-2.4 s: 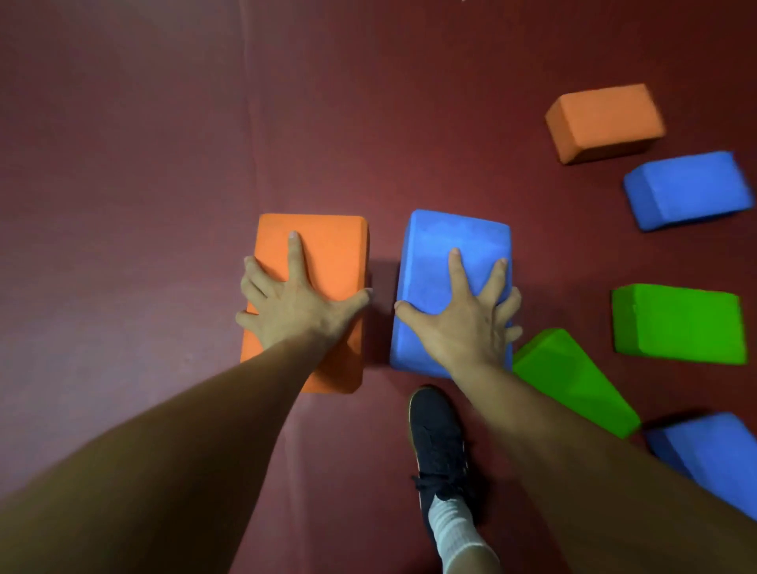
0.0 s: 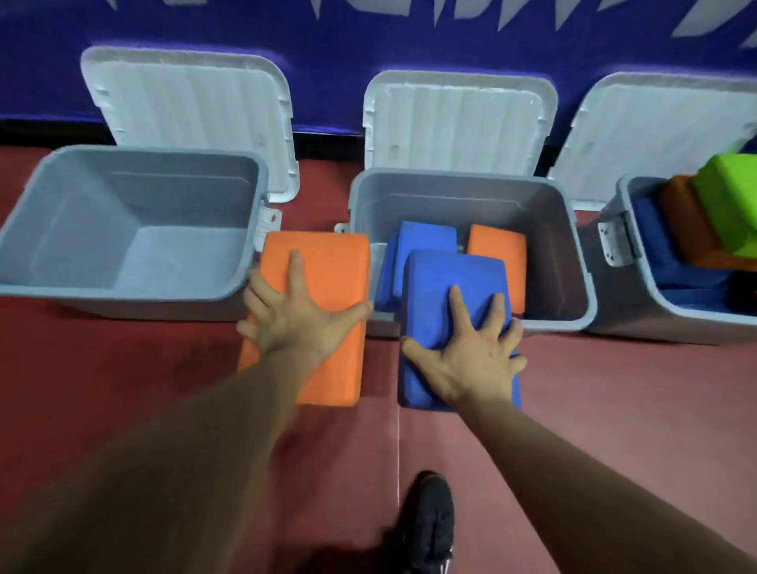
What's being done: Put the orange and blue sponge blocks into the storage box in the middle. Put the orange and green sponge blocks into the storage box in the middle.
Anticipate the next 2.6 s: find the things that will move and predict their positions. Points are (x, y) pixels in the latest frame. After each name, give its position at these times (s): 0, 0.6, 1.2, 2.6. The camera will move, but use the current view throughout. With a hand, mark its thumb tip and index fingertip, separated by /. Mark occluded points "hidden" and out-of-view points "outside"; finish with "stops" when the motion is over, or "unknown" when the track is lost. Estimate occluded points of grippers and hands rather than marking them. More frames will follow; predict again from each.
orange sponge block: (307, 316) (421, 227) (442, 222) hidden
blue sponge block: (458, 329) (528, 237) (510, 227) hidden
left hand: (368, 305)/(294, 253) (474, 219)/(414, 176) (458, 211)/(419, 190) outside
right hand: (406, 342)/(458, 288) (485, 242)/(530, 212) (487, 226)/(519, 207) outside

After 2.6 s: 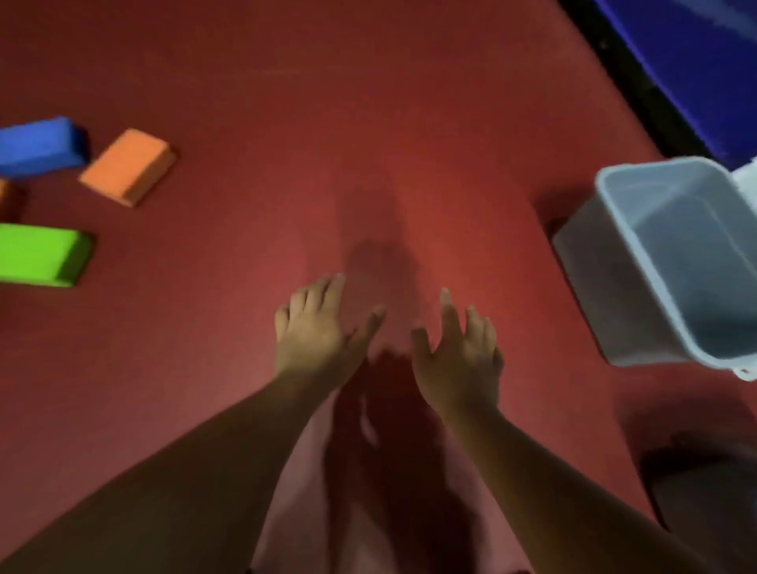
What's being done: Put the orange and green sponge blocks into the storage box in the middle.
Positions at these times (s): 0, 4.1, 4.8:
green sponge block: (43, 254) outside hidden
right hand: (419, 327)/(444, 294) outside unknown

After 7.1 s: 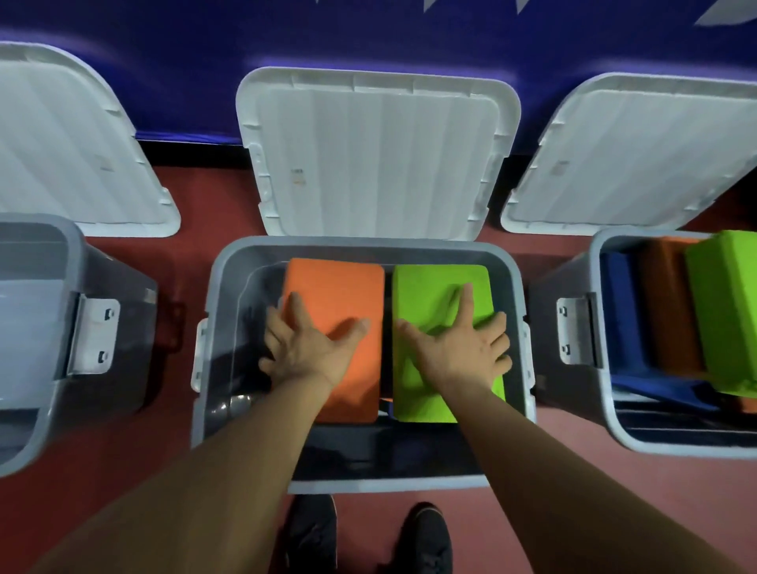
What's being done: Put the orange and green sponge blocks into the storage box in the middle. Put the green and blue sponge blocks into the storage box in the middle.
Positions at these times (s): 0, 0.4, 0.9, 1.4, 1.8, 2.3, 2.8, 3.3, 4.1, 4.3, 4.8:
left hand: (365, 327)/(311, 301) (353, 301)/(301, 265) unknown
right hand: (397, 319)/(471, 284) (403, 312)/(440, 275) outside/(202, 353) unknown

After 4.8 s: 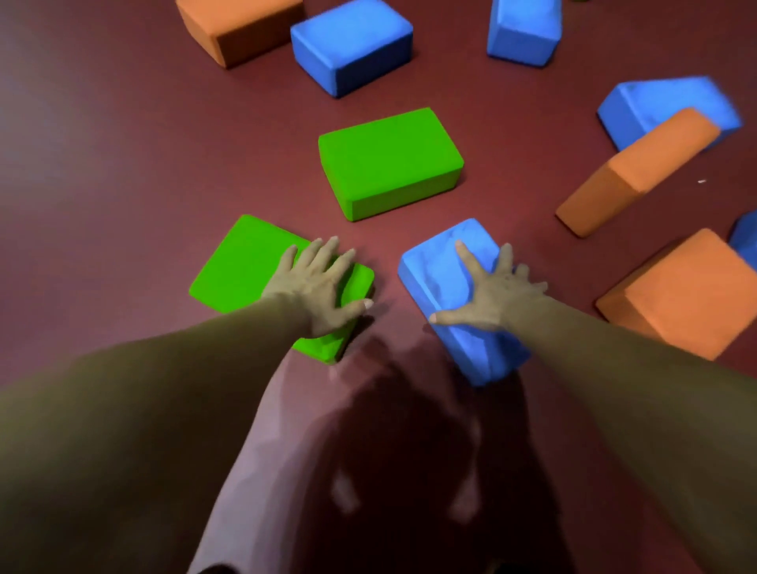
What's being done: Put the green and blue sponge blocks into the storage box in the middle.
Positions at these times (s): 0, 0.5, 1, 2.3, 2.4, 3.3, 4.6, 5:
green sponge block: (282, 284) (291, 289) (341, 282) hidden hidden hidden hidden hidden
blue sponge block: (466, 301) (441, 293) (475, 284) hidden hidden hidden hidden hidden
left hand: (374, 299)/(352, 243) (305, 357)/(337, 248) (400, 301)/(347, 214) unknown
right hand: (428, 318)/(460, 241) (401, 315)/(421, 235) (427, 279)/(478, 223) unknown

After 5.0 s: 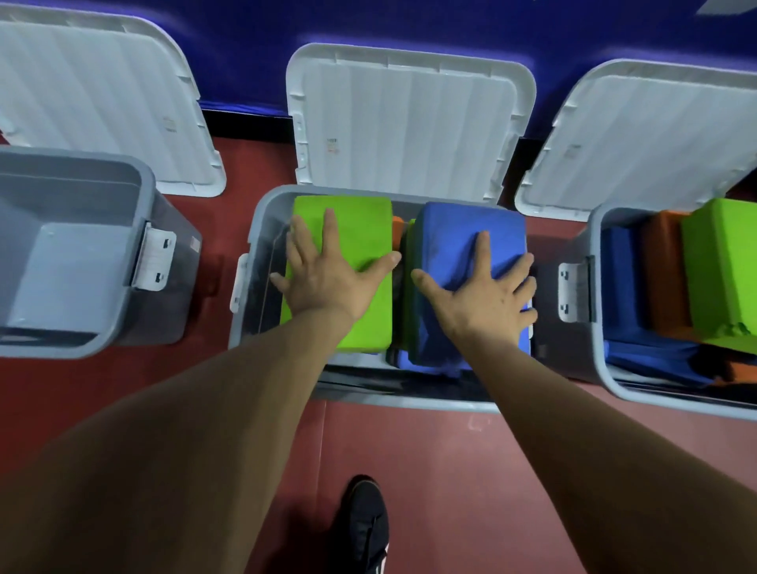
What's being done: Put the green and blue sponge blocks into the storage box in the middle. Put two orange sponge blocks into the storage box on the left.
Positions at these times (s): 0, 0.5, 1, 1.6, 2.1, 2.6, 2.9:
green sponge block: (339, 273) (357, 271) (357, 271) hidden hidden hidden hidden
left hand: (395, 255)/(326, 210) (283, 286)/(248, 257) outside unknown
right hand: (416, 274)/(484, 237) (369, 296)/(398, 254) outside outside unknown

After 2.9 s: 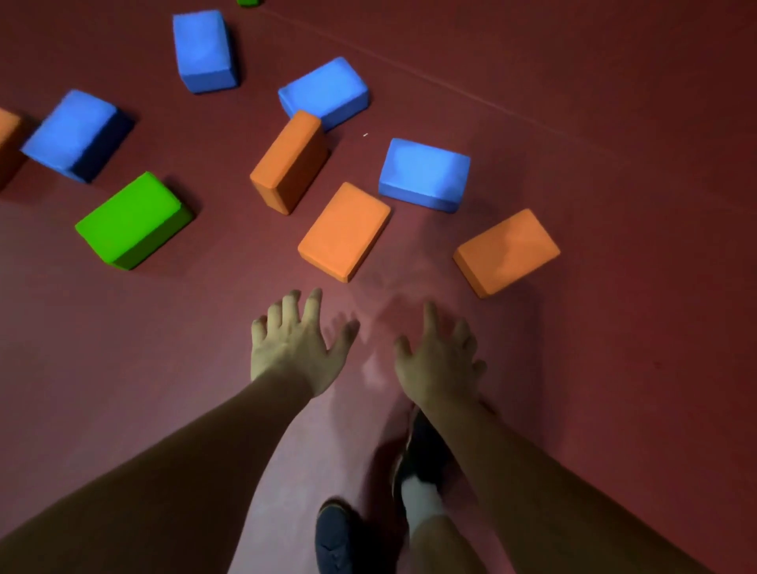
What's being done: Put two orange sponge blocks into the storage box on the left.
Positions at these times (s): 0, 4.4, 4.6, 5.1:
orange sponge block: (344, 231) hidden outside outside
orange sponge block: (506, 252) hidden outside outside

